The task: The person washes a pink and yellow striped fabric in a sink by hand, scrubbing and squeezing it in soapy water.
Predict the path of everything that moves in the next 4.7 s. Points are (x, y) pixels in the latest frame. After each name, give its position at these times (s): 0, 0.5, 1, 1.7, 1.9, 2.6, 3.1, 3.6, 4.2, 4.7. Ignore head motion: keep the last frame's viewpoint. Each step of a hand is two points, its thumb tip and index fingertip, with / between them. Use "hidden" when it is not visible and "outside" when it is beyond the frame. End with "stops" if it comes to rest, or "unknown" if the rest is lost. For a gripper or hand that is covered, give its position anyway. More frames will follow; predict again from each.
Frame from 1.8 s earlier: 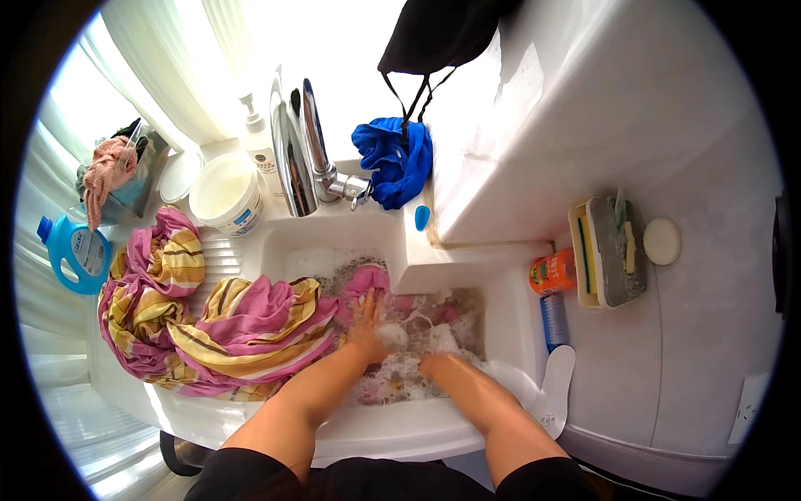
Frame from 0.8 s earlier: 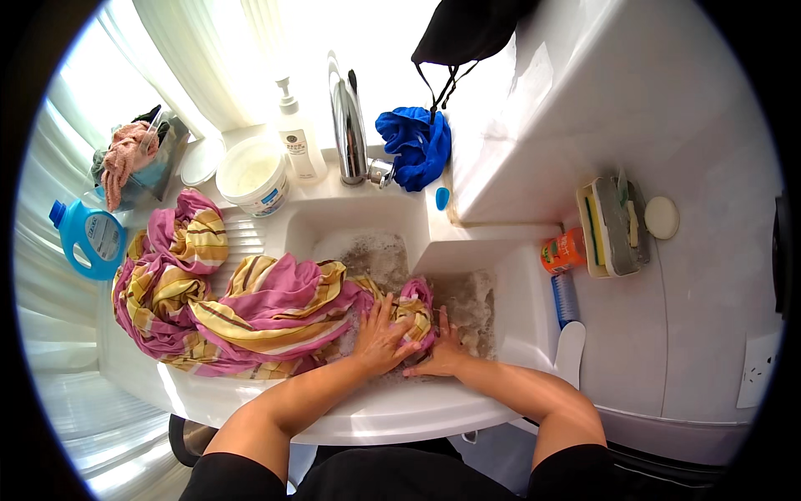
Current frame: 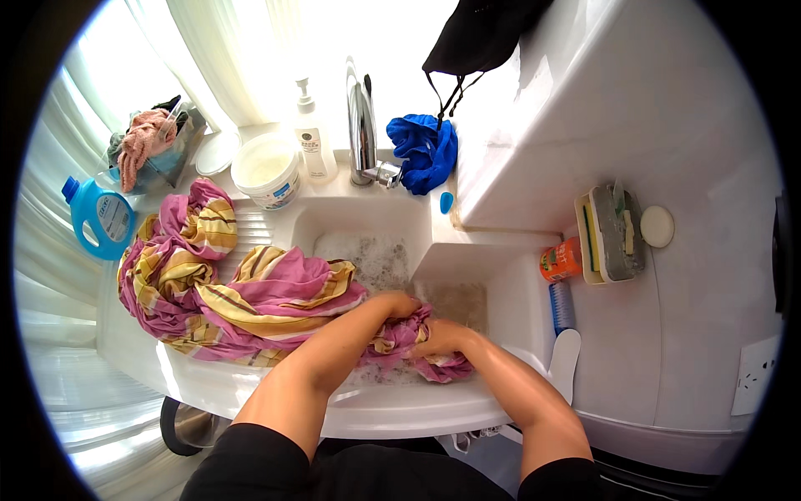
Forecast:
pink and yellow striped fabric: (278, 301) (284, 298) (281, 301) (271, 308) (270, 312) (270, 305) (274, 327) (279, 298) (278, 306) (272, 305)
left hand: (423, 305)/(412, 303) (417, 346)/(411, 305) (402, 289)/(388, 274) (388, 381)/(378, 346) (404, 369)/(390, 334) (389, 329)/(383, 306) (398, 351)/(386, 346) (356, 247)/(344, 215) (361, 284)/(350, 271) (372, 281)/(366, 292)
right hand: (418, 351)/(424, 335) (424, 334)/(425, 301) (456, 291)/(465, 284) (409, 382)/(413, 342) (400, 382)/(411, 345) (427, 321)/(436, 337) (412, 333)/(397, 304) (383, 266)/(387, 242) (371, 278)/(376, 274) (391, 275)/(380, 280)

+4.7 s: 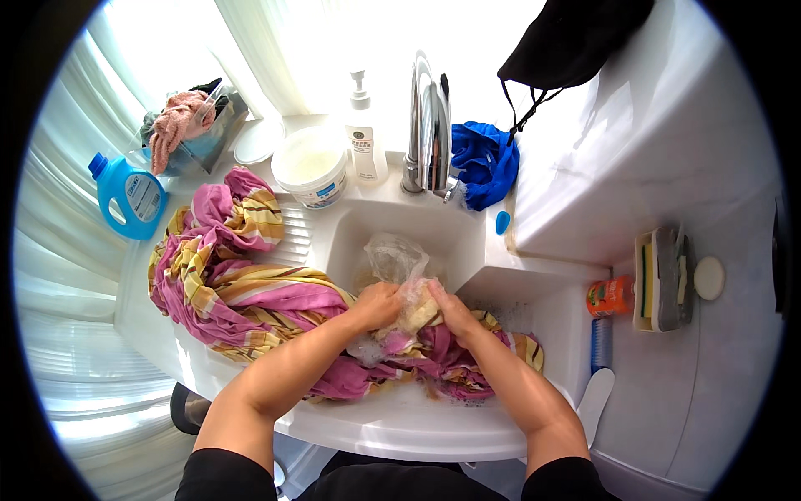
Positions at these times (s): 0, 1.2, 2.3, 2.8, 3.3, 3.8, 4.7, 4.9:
left hand: (409, 291)/(401, 302) (408, 268)/(398, 291) (389, 318)/(383, 287) (382, 357)/(393, 324) (390, 324)/(381, 304) (397, 321)/(379, 303) (386, 301)/(387, 286) (393, 311)/(398, 286)
right hand: (429, 288)/(416, 290) (469, 304)/(451, 310) (427, 298)/(432, 275) (425, 390)/(408, 350) (407, 327)/(413, 309) (466, 320)/(464, 312) (412, 309)/(417, 277) (410, 302)/(421, 264)

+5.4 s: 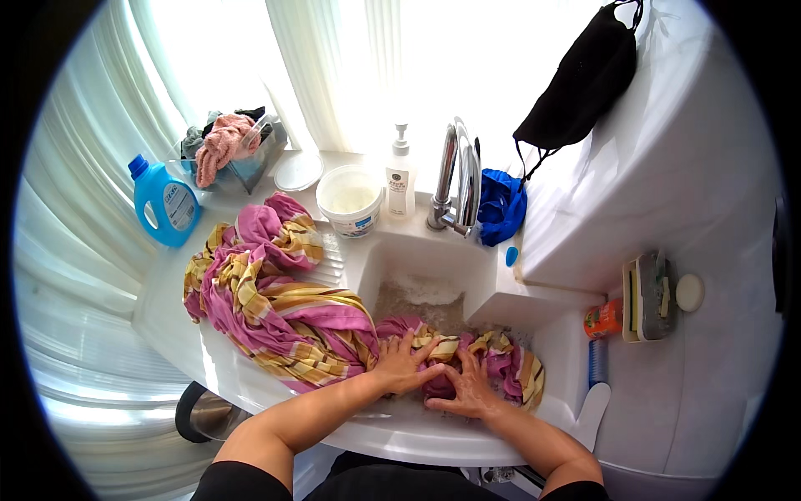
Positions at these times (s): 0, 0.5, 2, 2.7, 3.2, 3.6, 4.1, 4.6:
pink and yellow striped fabric: (325, 328) (321, 341) (320, 343) (342, 329) (334, 325) (336, 311) (339, 324) (334, 336)
left hand: (437, 372)/(427, 335) (421, 353)/(414, 352) (421, 357)/(413, 344) (374, 392)/(402, 333) (361, 354)/(372, 331) (317, 305)/(337, 289) (397, 294)/(385, 262) (411, 336)/(411, 331)
right hand: (432, 402)/(438, 365) (429, 367)/(434, 357) (421, 371)/(421, 349) (526, 355)/(506, 356) (428, 386)/(434, 355) (463, 361)/(455, 362) (460, 321)/(475, 302) (424, 330)/(425, 312)

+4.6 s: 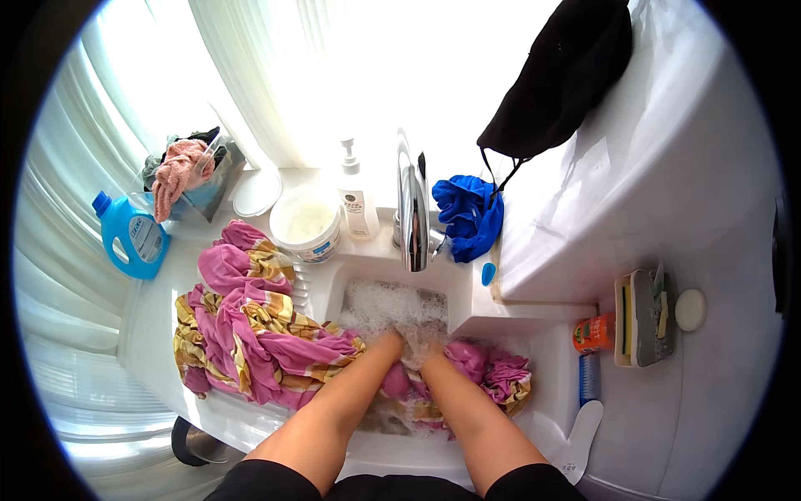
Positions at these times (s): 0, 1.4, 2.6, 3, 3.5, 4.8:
pink and yellow striped fabric: (315, 353) (329, 344) (322, 352) (315, 373) (312, 359) (313, 362)
left hand: (393, 346)/(393, 340) (397, 325)/(392, 327) (402, 364)/(396, 330) (371, 393)/(359, 412) (333, 403)/(329, 382) (388, 405)/(394, 366)
right hand: (406, 340)/(405, 321) (416, 367)/(416, 335) (429, 386)/(436, 376) (493, 335)/(502, 325) (417, 369)/(412, 347) (431, 415)/(416, 378)

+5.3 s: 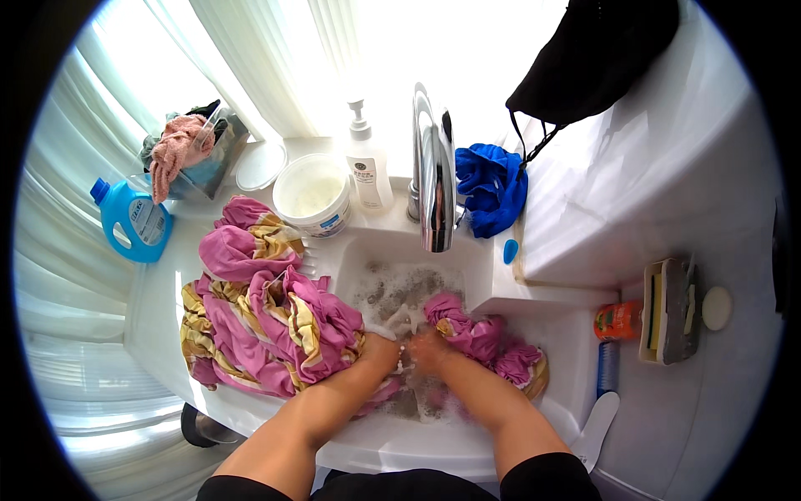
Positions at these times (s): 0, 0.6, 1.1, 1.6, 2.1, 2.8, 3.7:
pink and yellow striped fabric: (319, 338) (313, 340) (334, 358) (331, 347) (329, 339) (330, 341) (336, 351)
left hand: (391, 353)/(391, 340) (366, 391)/(359, 362) (421, 345)/(408, 309) (418, 363)/(413, 343) (407, 336)/(401, 333) (428, 371)/(419, 343) (423, 399)/(415, 375)
right hand: (410, 371)/(413, 345) (396, 321)/(415, 316) (454, 415)/(479, 413) (423, 407)/(434, 359) (416, 354)/(421, 329) (418, 406)/(425, 368) (451, 421)/(442, 399)

